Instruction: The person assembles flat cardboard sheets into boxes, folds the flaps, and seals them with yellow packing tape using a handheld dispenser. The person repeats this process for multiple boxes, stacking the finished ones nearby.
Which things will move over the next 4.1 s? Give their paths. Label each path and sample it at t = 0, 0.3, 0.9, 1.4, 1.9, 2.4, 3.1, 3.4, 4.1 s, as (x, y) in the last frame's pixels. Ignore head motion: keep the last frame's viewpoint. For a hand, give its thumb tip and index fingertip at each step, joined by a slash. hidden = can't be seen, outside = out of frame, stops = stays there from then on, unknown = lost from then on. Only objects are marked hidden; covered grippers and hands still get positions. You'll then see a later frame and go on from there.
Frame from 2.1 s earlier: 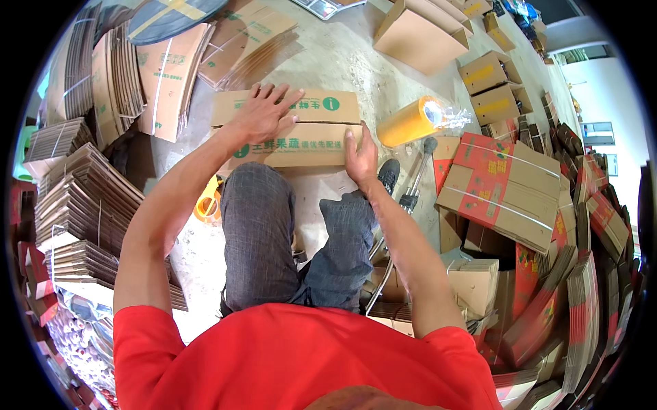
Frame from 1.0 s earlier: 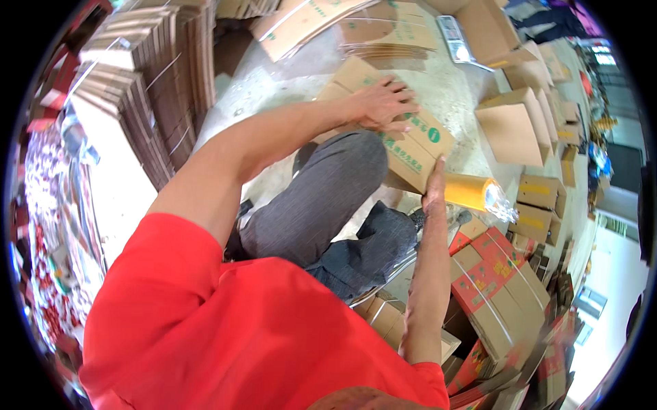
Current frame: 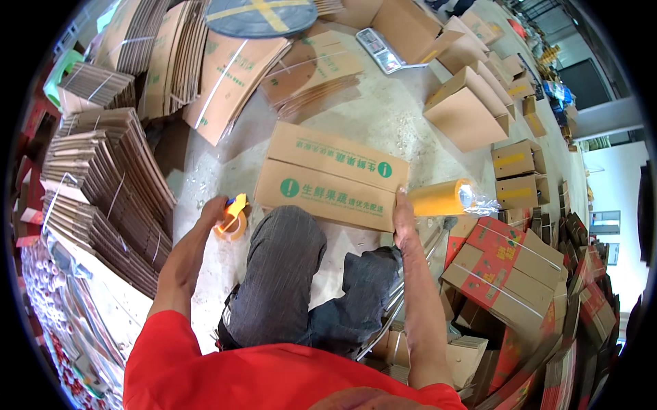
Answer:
cardboard box with green print: (333, 179) (328, 175) (334, 176) (302, 180) (314, 182) stops
orange and blue tape dispenser: (231, 218) (214, 233) (316, 184) (371, 167) (377, 169) (378, 169) (380, 169) (390, 171) (389, 169)
left hand: (225, 211)/(227, 203) (213, 233)/(216, 220) (310, 188)/(297, 148) (343, 178)/(341, 146) (355, 184)/(344, 149) (358, 183)/(346, 149) (359, 181)/(349, 148) (360, 182)/(387, 143) (347, 179)/(374, 165)
right hand: (402, 188)/(387, 191) (397, 185)/(384, 187) (381, 174)/(369, 179) (371, 176)/(363, 180) (390, 167)/(378, 169) (395, 164)/(379, 181) (386, 161)/(374, 171) (388, 163)/(379, 171) (426, 192)/(421, 198)

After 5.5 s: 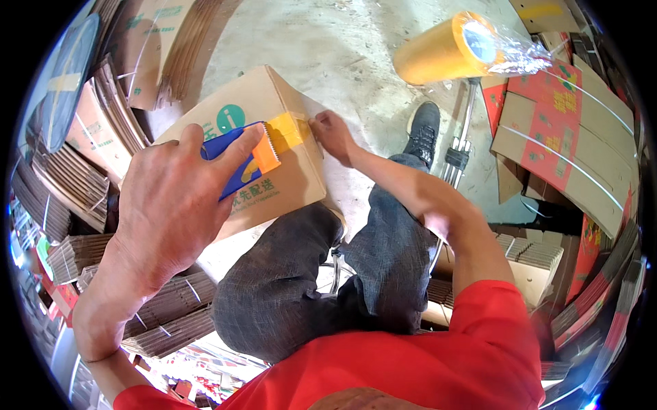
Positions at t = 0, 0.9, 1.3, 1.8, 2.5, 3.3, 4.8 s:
cardboard box with green print: (255, 149) (241, 151) (194, 202) (198, 207) (203, 175) (263, 148) (240, 166)
orange and blue tape dispenser: (242, 158) (237, 155) (231, 183) (186, 217) (133, 252) (188, 226) (207, 241)
left hand: (222, 184)/(249, 132) (223, 181)/(239, 136) (247, 166)/(250, 131) (190, 175)/(202, 160) (147, 244)/(136, 216) (213, 214)/(200, 199) (181, 169)/(187, 149)
right hand: (312, 117)/(317, 119) (305, 91)/(311, 88) (292, 92)/(295, 111) (286, 93)/(305, 104) (295, 72)/(307, 86) (351, 60)/(351, 59) (360, 49)/(357, 55)

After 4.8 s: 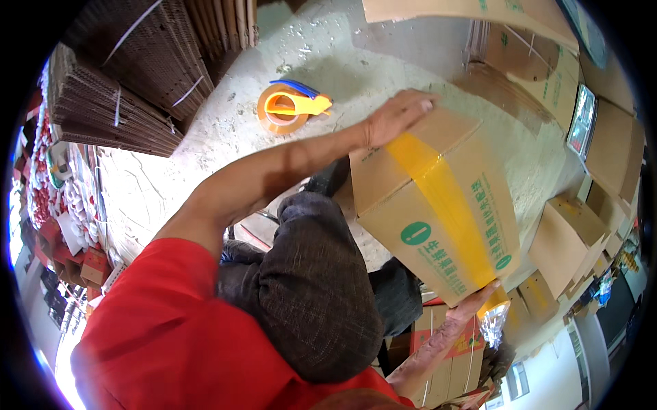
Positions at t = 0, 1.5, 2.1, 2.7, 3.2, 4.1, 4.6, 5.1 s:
cardboard box with green print: (436, 200) (488, 204) (558, 409) hidden hidden hidden hidden hidden
cardboard box with green print: hidden hidden hidden hidden (80, 133) (70, 146) hidden hidden
left hand: (428, 109)/(437, 102) (443, 150)/(456, 134) unknown
right hand: (500, 281)/(491, 260) (445, 236)/(437, 230) (417, 252)/(409, 250) (422, 237)/(422, 236) (430, 242)/(428, 240) (430, 220)/(435, 220) (436, 223)/(442, 222) (472, 352)/(486, 346)

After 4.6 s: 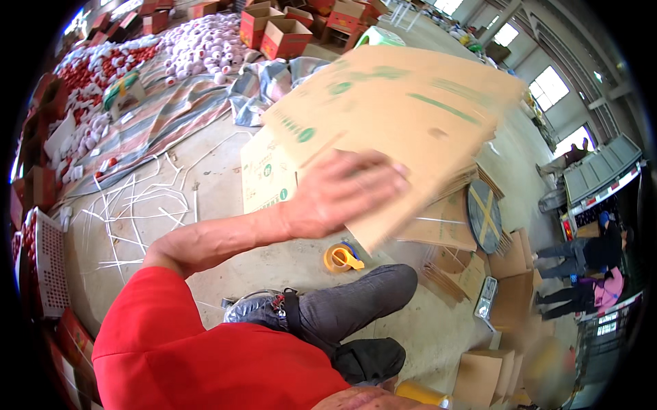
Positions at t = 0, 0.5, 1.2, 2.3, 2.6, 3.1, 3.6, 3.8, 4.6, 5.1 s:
cardboard box with green print: (385, 128) (486, 280) (438, 323) (445, 334) (430, 351) (422, 359) (428, 355) (434, 354) (426, 313) (425, 312)
left hand: (370, 207)/(401, 180) (462, 336)/(461, 339) (400, 386)/(407, 384) (413, 358)/(436, 342) (422, 330)/(423, 330) (438, 321)/(450, 312) (424, 312)/(425, 293) (435, 305)/(438, 300) (423, 306)/(424, 295) (435, 298)/(434, 289)
right hand: (388, 358)/(391, 361) (446, 391)/(452, 393) (449, 345)/(443, 343) (452, 345)/(451, 344) (444, 366)/(439, 367) (440, 393)/(454, 393) (453, 383)/(451, 388) (457, 384)/(454, 390) (418, 328)/(418, 327) (440, 337)/(437, 334)

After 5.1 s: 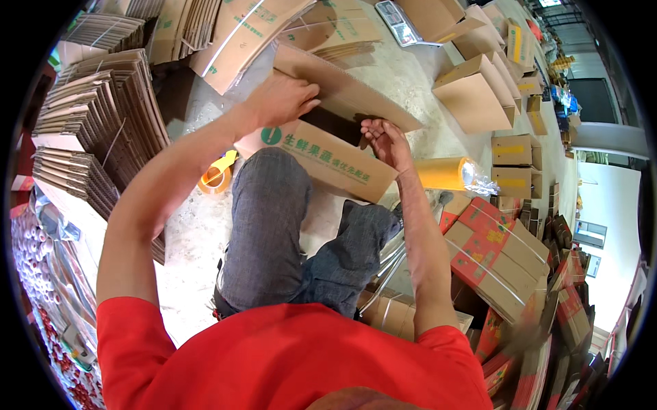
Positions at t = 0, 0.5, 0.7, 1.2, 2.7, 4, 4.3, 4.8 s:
orange and blue tape dispenser: (217, 173) (217, 173) (217, 173) (217, 173) hidden (217, 175) (206, 183) (284, 119)
left hand: (318, 104)/(305, 97) (302, 87)/(298, 76) (275, 105)/(262, 79) (284, 112)/(270, 75) (347, 131)/(361, 107) (209, 170)/(212, 162) (201, 189)/(196, 174) (277, 138)/(264, 103)
right hand: (382, 124)/(375, 125) (367, 166)/(375, 156) (372, 163)/(376, 155) (378, 154)/(382, 146) (385, 147)/(391, 142) (398, 139)/(385, 140) (396, 137)/(383, 139) (386, 134)/(375, 135)

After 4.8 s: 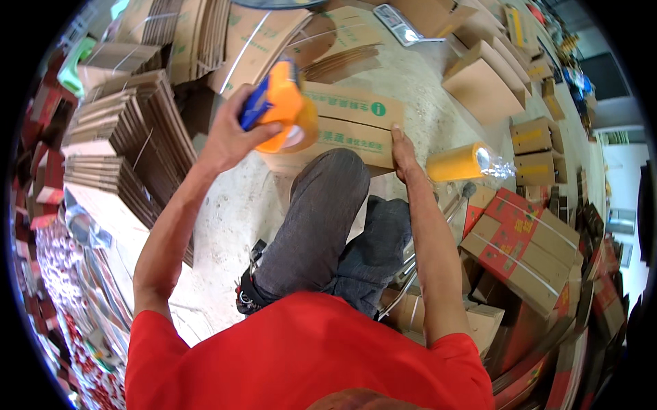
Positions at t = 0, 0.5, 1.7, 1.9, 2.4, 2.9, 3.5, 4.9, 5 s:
orange and blue tape dispenser: (281, 109) (363, 109) (374, 111) (374, 111) (387, 119) (372, 119) (372, 131) (330, 144) (329, 139)
cardboard box with green print: (337, 128) (325, 135) (331, 135) (331, 135) (331, 135) (331, 135) (331, 135) (341, 147) (336, 146)
left hand: (280, 128)/(268, 102) (363, 133)/(357, 100) (367, 131)/(355, 100) (367, 130)/(358, 99) (368, 132)/(403, 110) (362, 125)/(385, 111) (368, 125)/(378, 115) (356, 128)/(386, 117) (356, 128)/(385, 116)
right hand: (395, 126)/(387, 130) (389, 127)/(383, 128) (406, 111)/(386, 121) (402, 109)/(388, 118) (427, 130)/(417, 138) (449, 146)/(439, 152) (414, 156)/(406, 163) (394, 126)/(381, 123) (391, 128)/(379, 125)

